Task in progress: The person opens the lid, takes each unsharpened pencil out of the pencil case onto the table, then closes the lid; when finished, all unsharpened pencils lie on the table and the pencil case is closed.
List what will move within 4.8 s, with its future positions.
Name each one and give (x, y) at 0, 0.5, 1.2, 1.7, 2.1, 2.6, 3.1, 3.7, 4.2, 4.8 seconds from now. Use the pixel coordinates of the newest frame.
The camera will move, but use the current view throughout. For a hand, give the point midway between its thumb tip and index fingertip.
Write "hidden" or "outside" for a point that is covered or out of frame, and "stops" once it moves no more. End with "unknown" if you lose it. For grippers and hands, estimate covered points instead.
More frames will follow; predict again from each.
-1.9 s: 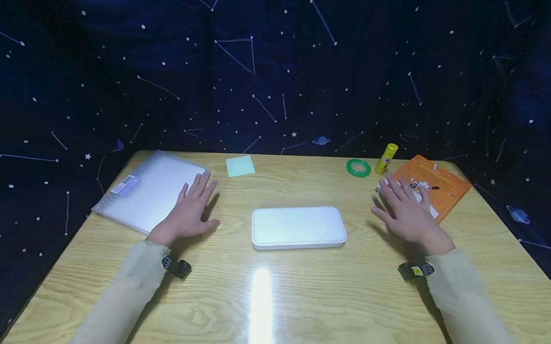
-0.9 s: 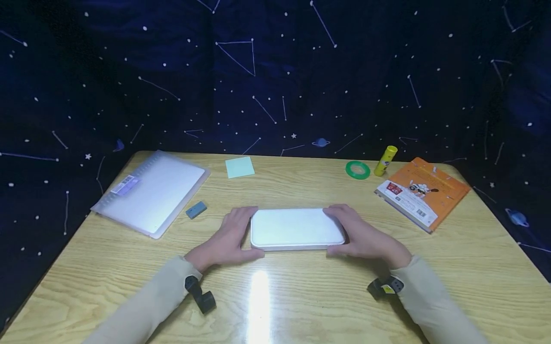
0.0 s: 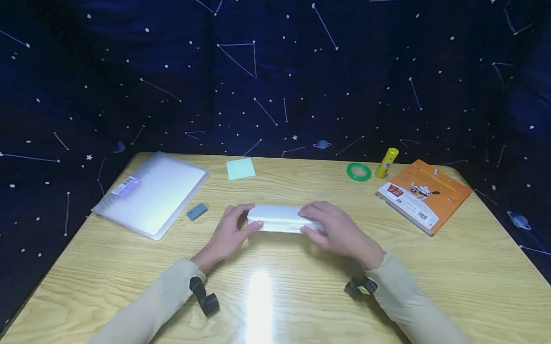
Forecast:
white plastic pencil case: (284, 219) (281, 219) (283, 220) (299, 215) stops
dark striped pencil: hidden hidden hidden hidden hidden hidden hidden (294, 222) (329, 217) (381, 233)
left hand: (263, 214) (262, 213) (263, 214) (268, 218) (269, 226) stops
right hand: (305, 222) (300, 220) (304, 219) (310, 192) (308, 179) (309, 170) (307, 223) (307, 226) (344, 222) (396, 236)

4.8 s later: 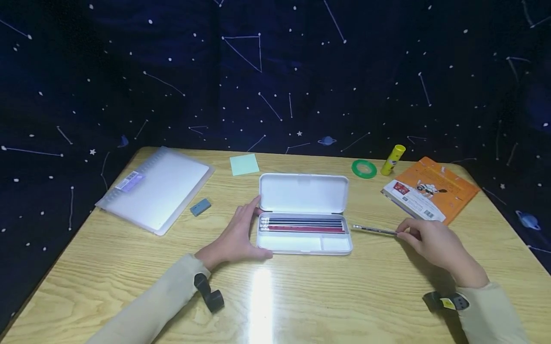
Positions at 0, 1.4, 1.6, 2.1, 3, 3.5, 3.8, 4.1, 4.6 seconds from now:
red striped pencil: hidden (303, 227) (304, 228) (315, 218) (397, 240) stops
right hand: (402, 234) (312, 228) (311, 229) (329, 219) (411, 242) (403, 237) (401, 234) (385, 226) (327, 222)

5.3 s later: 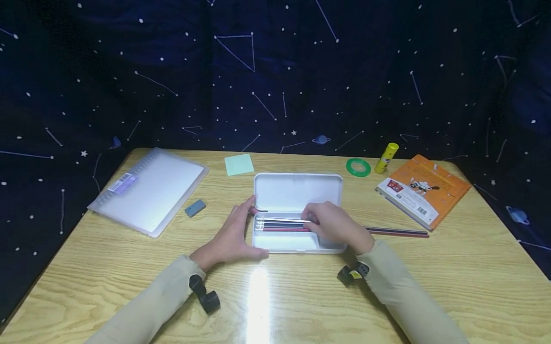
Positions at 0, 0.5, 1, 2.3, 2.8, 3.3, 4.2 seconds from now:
dark striped pencil: (297, 221) (298, 221) (320, 212) (384, 229) (381, 223) stops
right hand: (308, 223) (309, 224) (335, 216) (396, 234) (380, 226) (334, 218) (316, 222)

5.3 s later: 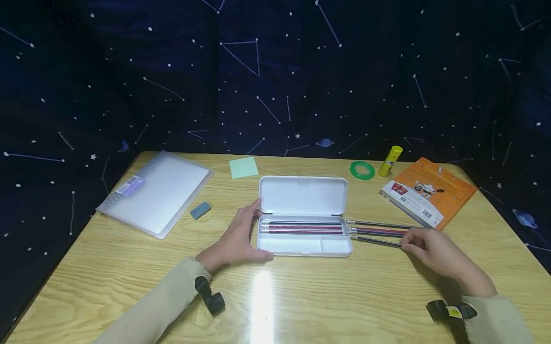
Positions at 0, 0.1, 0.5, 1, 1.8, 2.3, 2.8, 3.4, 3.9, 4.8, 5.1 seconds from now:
dark striped pencil: (302, 222) (302, 222) (302, 222) (302, 222) (302, 223) (302, 225) (324, 209) (392, 233) (392, 243) (391, 236) (393, 237)
right hand: (407, 246) (406, 244) (404, 235) (357, 225) (315, 225) (316, 225) (343, 212) (413, 237) (407, 241) (391, 227) (376, 222)

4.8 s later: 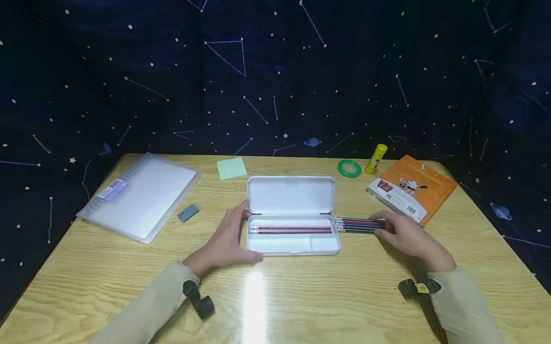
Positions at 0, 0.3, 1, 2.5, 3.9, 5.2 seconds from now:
red striped pencil: (290, 227) (290, 227) (291, 227) (304, 222) (379, 236) (381, 237)
right hand: (377, 224) (363, 220) (307, 227) (319, 224) (388, 233) (298, 229)

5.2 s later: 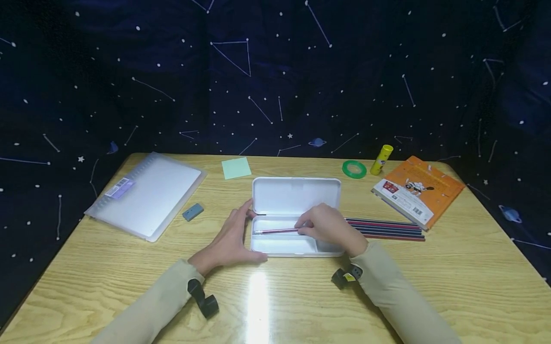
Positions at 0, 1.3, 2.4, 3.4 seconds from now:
white plastic pencil case: (297, 217) (297, 217) (297, 217) (298, 233)
red striped pencil: (294, 230) (387, 235) (386, 242) (386, 242)
right hand: (302, 230) (399, 238) (359, 210) (342, 227)

